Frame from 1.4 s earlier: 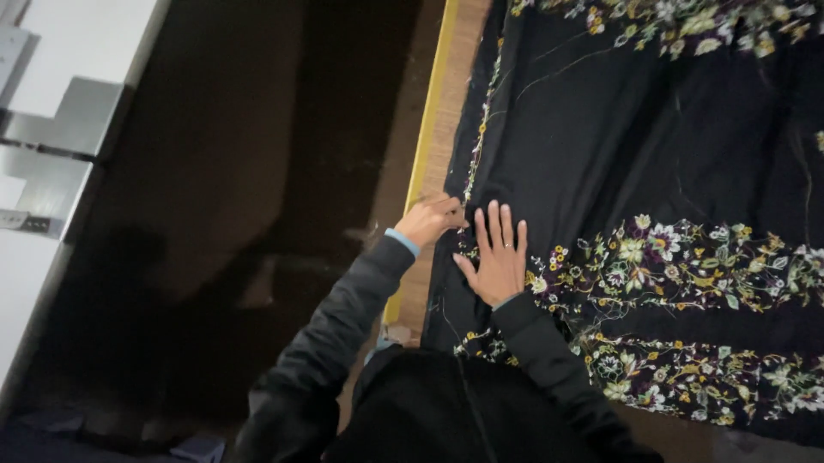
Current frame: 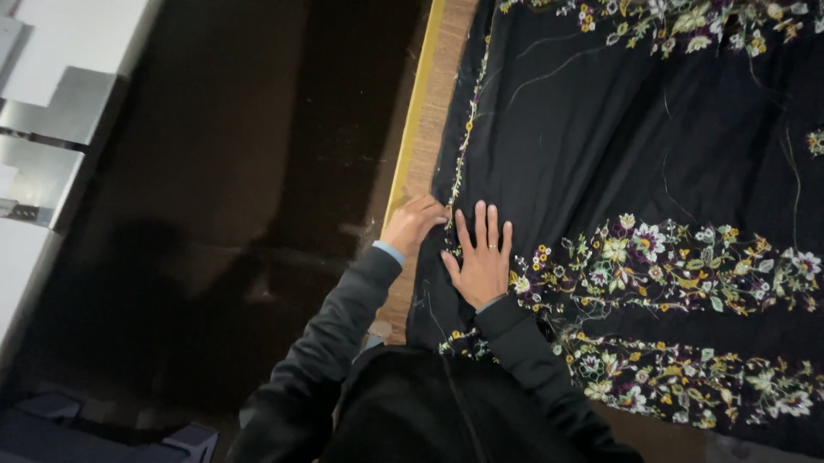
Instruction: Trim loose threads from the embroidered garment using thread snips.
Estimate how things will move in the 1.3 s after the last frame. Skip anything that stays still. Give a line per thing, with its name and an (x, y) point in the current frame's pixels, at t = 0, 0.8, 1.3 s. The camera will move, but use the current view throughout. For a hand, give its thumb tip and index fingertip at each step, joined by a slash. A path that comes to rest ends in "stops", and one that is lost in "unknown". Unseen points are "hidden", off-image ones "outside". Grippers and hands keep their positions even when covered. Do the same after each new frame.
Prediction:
small thread snips: (445, 213) (453, 210) (444, 192)
left hand: (448, 211)/(450, 212) (445, 216)/(458, 205) (445, 191)/(442, 191)

